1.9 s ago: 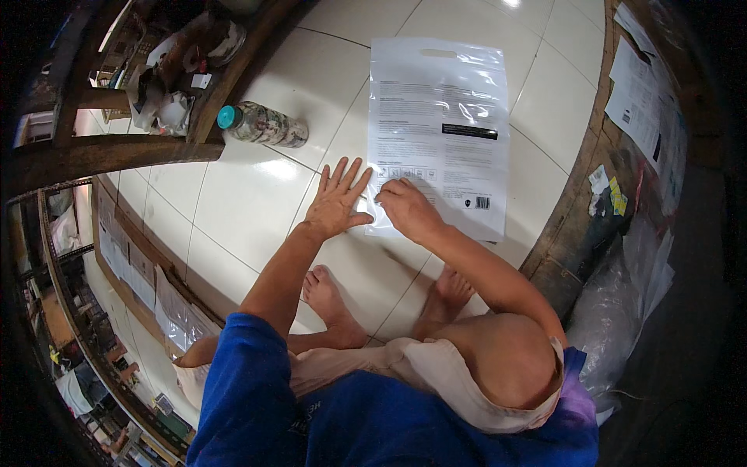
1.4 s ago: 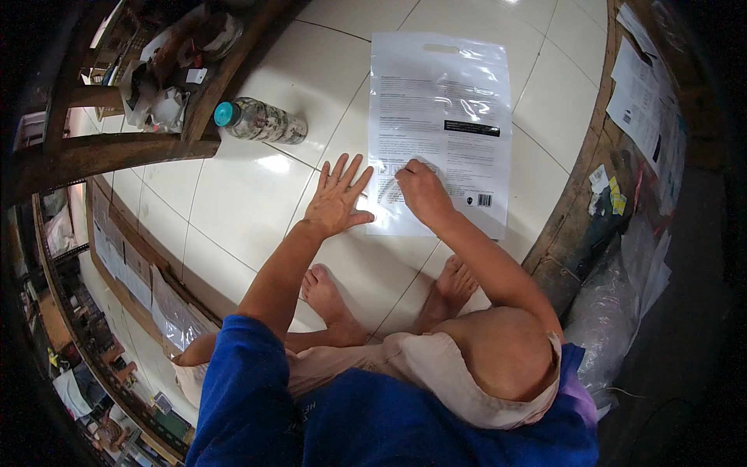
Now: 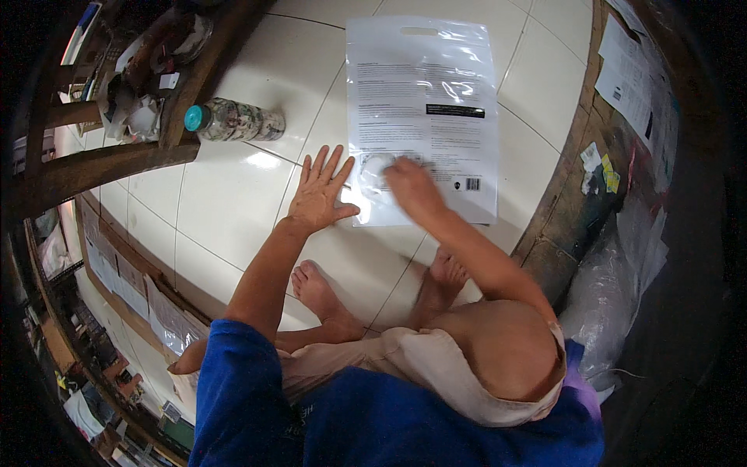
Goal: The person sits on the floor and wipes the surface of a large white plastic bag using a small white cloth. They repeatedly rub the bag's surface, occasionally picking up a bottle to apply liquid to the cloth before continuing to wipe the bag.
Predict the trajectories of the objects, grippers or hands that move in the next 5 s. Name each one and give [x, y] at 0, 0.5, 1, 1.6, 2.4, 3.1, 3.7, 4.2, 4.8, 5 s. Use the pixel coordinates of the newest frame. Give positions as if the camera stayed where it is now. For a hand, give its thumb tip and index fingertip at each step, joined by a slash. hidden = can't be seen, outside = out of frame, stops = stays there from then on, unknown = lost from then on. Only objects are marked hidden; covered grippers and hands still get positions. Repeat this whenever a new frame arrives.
small ink-stained white cloth: [388, 170] [378, 186] [388, 187] [452, 185] [465, 175] [423, 162] [465, 167] [459, 156] [411, 170] [468, 151]
right hand: [393, 183]/[391, 179] [383, 203]/[381, 199] [390, 204]/[388, 198] [449, 196]/[450, 193] [463, 179]/[461, 175] [423, 173]/[422, 170] [455, 169]/[456, 168] [452, 158]/[452, 156] [427, 175]/[424, 171] [468, 156]/[467, 153]

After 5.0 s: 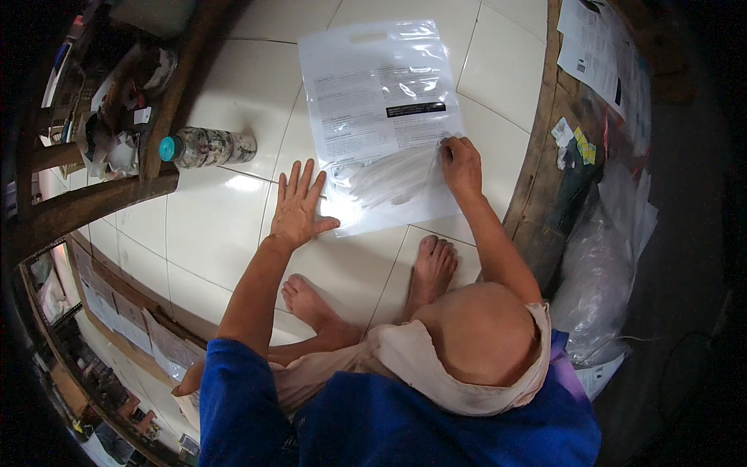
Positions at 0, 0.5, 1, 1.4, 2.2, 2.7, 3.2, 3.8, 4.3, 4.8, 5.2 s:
small ink-stained white cloth: [444, 146] [341, 178] [452, 154] [334, 176] [416, 139] [418, 137] [412, 139] [352, 136] [386, 131] [395, 127] [366, 133]
left hand: [337, 224]/[322, 172] [331, 204]/[323, 154] stops
right hand: [443, 151]/[442, 148] [347, 197]/[345, 192] [452, 160]/[451, 155] [344, 192]/[340, 186] [411, 142]/[412, 142] [410, 142]/[411, 140] [407, 143]/[408, 141] [353, 152]/[352, 148] [380, 142]/[379, 139] [391, 132]/[393, 131] [370, 142]/[367, 137]

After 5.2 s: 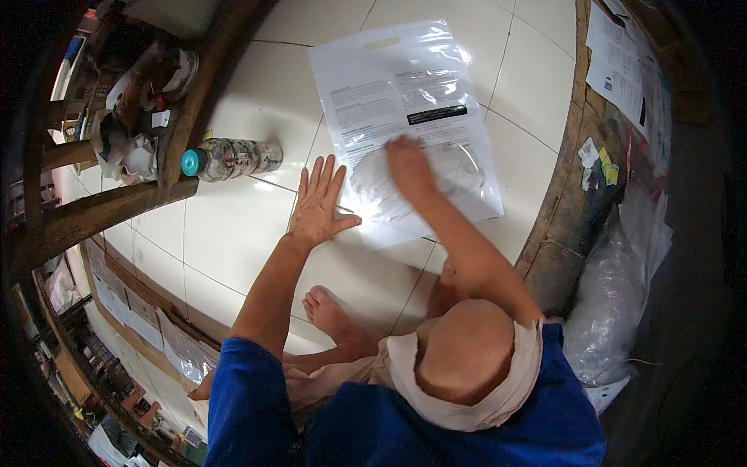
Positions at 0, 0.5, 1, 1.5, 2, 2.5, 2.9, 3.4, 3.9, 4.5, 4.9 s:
small ink-stained white cloth: [392, 146] [443, 141] [469, 137] [449, 155] [455, 130] [454, 127] [456, 122] [453, 121] [464, 121] [426, 152] [374, 180]
right hand: [396, 156]/[393, 150] [437, 148]/[437, 147] [467, 143]/[466, 141] [455, 156]/[456, 156] [454, 136]/[455, 136] [450, 131]/[449, 129] [453, 125]/[451, 122] [451, 123]/[449, 121] [464, 119]/[464, 116] [437, 146]/[428, 137] [381, 180]/[374, 172]

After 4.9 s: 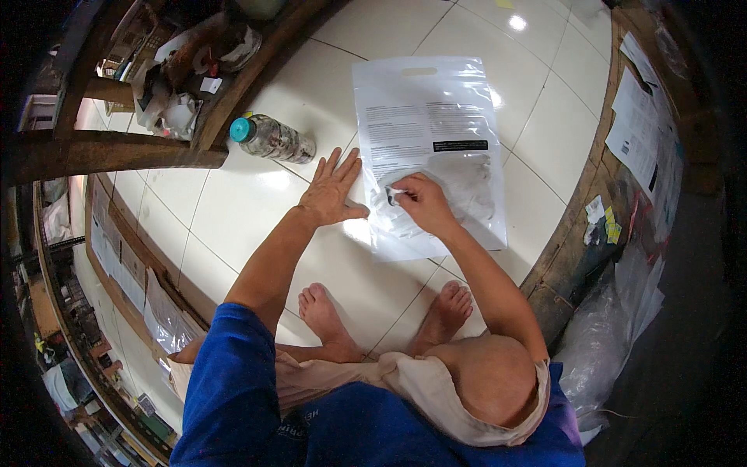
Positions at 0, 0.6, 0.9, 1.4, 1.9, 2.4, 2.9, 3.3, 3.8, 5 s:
small ink-stained white cloth: [394, 196] [383, 198] [382, 200] [377, 202] [376, 189] [443, 168] [441, 161] [390, 159] [384, 169] [434, 144]
right hand: [400, 197]/[396, 188] [395, 205]/[391, 200] [393, 209]/[391, 202] [388, 215]/[387, 213] [382, 200]/[381, 195] [443, 174]/[442, 172] [439, 167]/[435, 162] [393, 170]/[394, 166] [393, 177]/[389, 170] [432, 154]/[428, 148]

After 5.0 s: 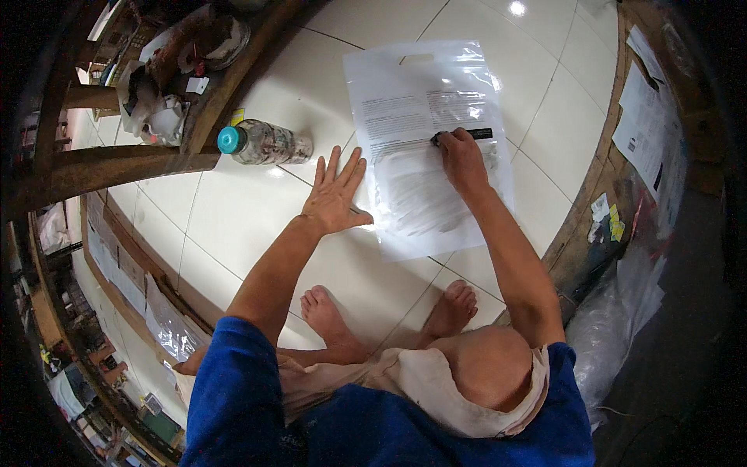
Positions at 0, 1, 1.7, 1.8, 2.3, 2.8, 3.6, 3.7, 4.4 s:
small ink-stained white cloth: [438, 139] [404, 140] [382, 157] [392, 161] [390, 141] [402, 138] [408, 137] [398, 139] [416, 149]
right hand: [435, 150]/[431, 143] [407, 151]/[406, 146] [387, 170]/[384, 163] [395, 169]/[392, 163] [392, 156]/[389, 152] [410, 150]/[406, 143] [407, 151]/[405, 143] [403, 152]/[400, 143] [426, 144]/[422, 141]

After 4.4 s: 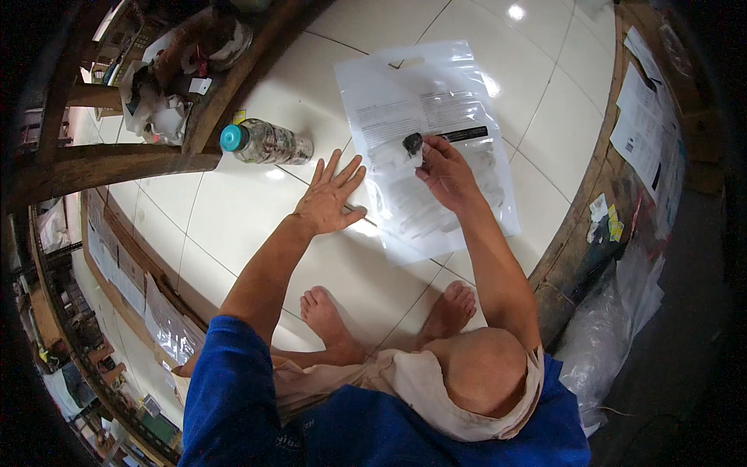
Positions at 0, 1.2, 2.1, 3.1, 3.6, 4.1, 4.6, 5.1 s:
small ink-stained white cloth: [414, 149] [405, 152] [427, 164] [420, 185] [418, 191] [424, 194] [420, 205] [391, 176]
left hand: [362, 212]/[360, 169] [392, 163]/[384, 162] [405, 167]/[403, 164] [412, 179]/[413, 173] [379, 163]/[375, 156] [428, 198]/[421, 191] [417, 205]/[420, 207] [365, 186]/[348, 138]
right hand: [424, 145]/[420, 142] [427, 146]/[420, 150] [469, 166]/[467, 160] [422, 195]/[441, 171] [424, 200]/[426, 192] [429, 201]/[427, 191] [424, 214]/[424, 189] [393, 184]/[391, 174]

